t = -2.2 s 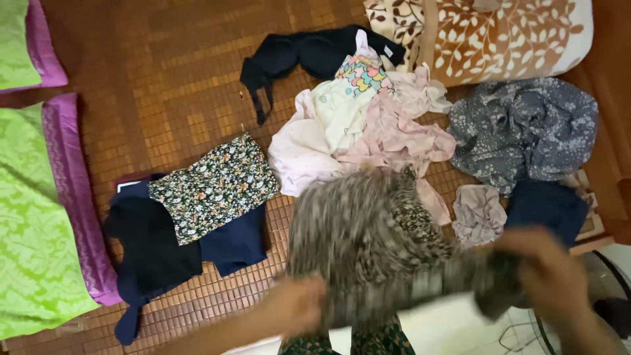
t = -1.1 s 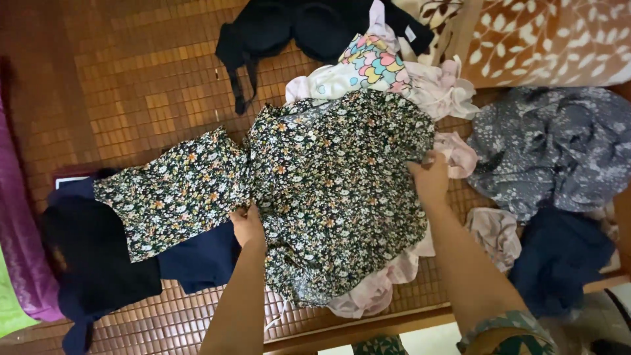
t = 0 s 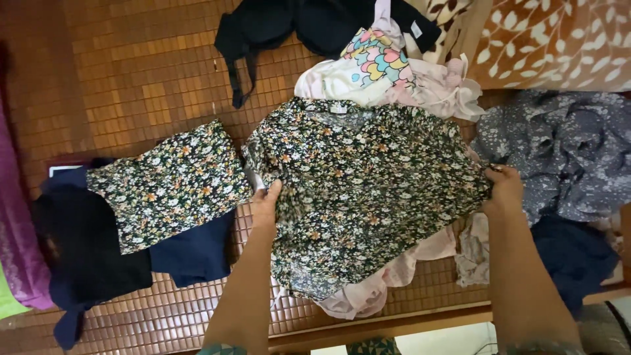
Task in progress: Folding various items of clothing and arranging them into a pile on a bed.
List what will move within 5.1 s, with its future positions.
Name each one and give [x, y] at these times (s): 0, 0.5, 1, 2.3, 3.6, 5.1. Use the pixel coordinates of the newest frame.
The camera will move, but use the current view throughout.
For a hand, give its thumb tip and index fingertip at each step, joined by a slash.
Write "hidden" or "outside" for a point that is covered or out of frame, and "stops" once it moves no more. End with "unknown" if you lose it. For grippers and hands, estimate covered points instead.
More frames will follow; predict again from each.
dark floral shirt: [360, 187] [363, 190] [379, 214] [310, 208] [371, 205] [322, 234]
left hand: [277, 184]/[267, 187] [267, 184]/[260, 179] [211, 249]/[226, 217] [212, 217]/[204, 209] [284, 300]/[292, 290] [255, 268]/[267, 243]
right hand: [486, 167]/[488, 163] [504, 181]/[506, 163] [613, 208]/[613, 179] [372, 326]/[375, 321] [466, 305]/[466, 291] [364, 246]/[350, 233]

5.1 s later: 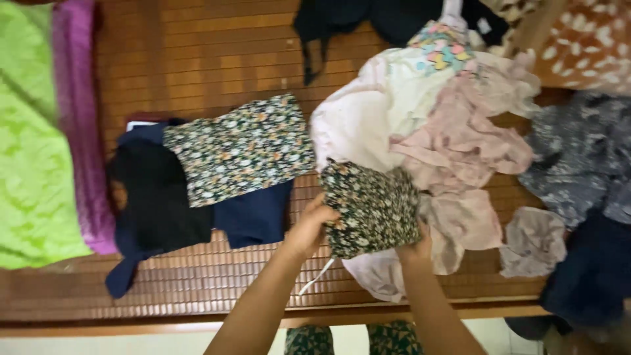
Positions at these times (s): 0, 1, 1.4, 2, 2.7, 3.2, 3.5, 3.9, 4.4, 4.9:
dark floral shirt: [371, 209] [248, 141] stops
pale pink baby shorts: [352, 128] [352, 128] [352, 128] [379, 114] [526, 284] outside outside outside outside [300, 241]
left hand: [334, 215]/[342, 196] [290, 209]/[289, 201] [325, 196]/[326, 191] [354, 170]/[343, 147] [493, 178]/[460, 152] [145, 217]/[160, 141] [143, 225]/[156, 157] outside/[413, 297] [316, 299]/[339, 257] [260, 217]/[258, 196]
right hand: [421, 217]/[405, 206] [370, 221]/[367, 212] [412, 184]/[413, 176] [404, 163]/[404, 161] [524, 179]/[528, 159] outside/[415, 341] outside/[349, 327] [343, 254]/[361, 180] outside [359, 228]/[362, 188]

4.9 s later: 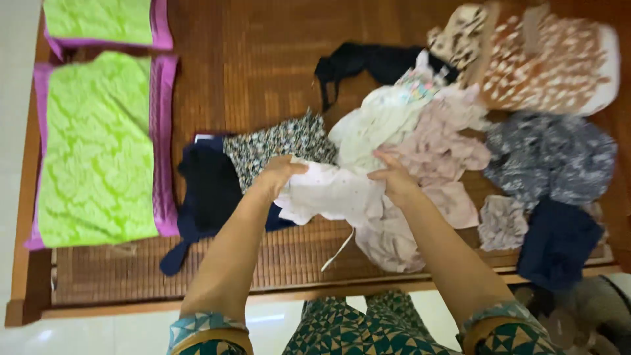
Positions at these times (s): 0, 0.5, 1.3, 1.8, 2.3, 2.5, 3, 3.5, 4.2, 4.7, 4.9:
pale pink baby shorts: [330, 192] [299, 243] [292, 238] stops
dusty pink garment: [442, 146] [442, 146] [442, 146] [430, 150] [419, 171] [416, 187] [408, 198] stops
pale pink baby top with bow: [463, 104] [463, 104] [463, 104] [463, 104] [463, 104] [463, 104] [444, 101] [481, 109] [532, 148] [410, 188] [379, 180]
left hand: [305, 169]/[301, 161] [284, 256]/[269, 239] [364, 231]/[362, 224] [380, 187]/[377, 185] [395, 178]/[393, 181] [410, 185]/[405, 185] [402, 167]/[401, 164] [422, 158]/[423, 155] [492, 113]/[494, 109] [496, 133]/[489, 132] [459, 111]/[455, 111]
right hand: [371, 175]/[371, 152] [344, 255]/[341, 240] [434, 208]/[439, 200] [414, 170]/[420, 155] [411, 195]/[411, 195] [440, 132]/[439, 132] [446, 114]/[445, 115] [529, 95]/[513, 89] [592, 142]/[571, 119] [489, 172]/[480, 121] [429, 196]/[406, 159]

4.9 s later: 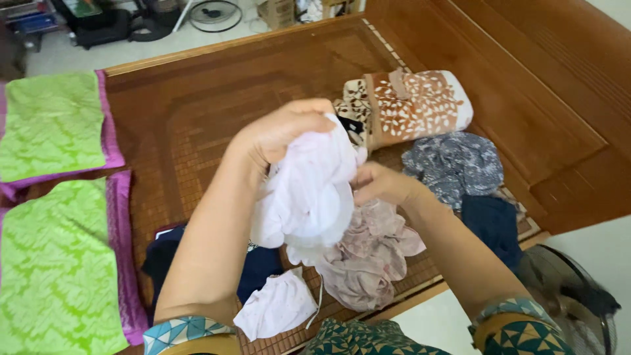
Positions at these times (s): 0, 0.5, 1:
pale pink baby top with bow: [308, 192] [284, 169] [323, 217]
left hand: [333, 127]/[331, 128] [262, 96]/[261, 95] [320, 173]/[321, 158]
right hand: [357, 200]/[334, 180] [327, 181]/[316, 173] [336, 171]/[326, 169]

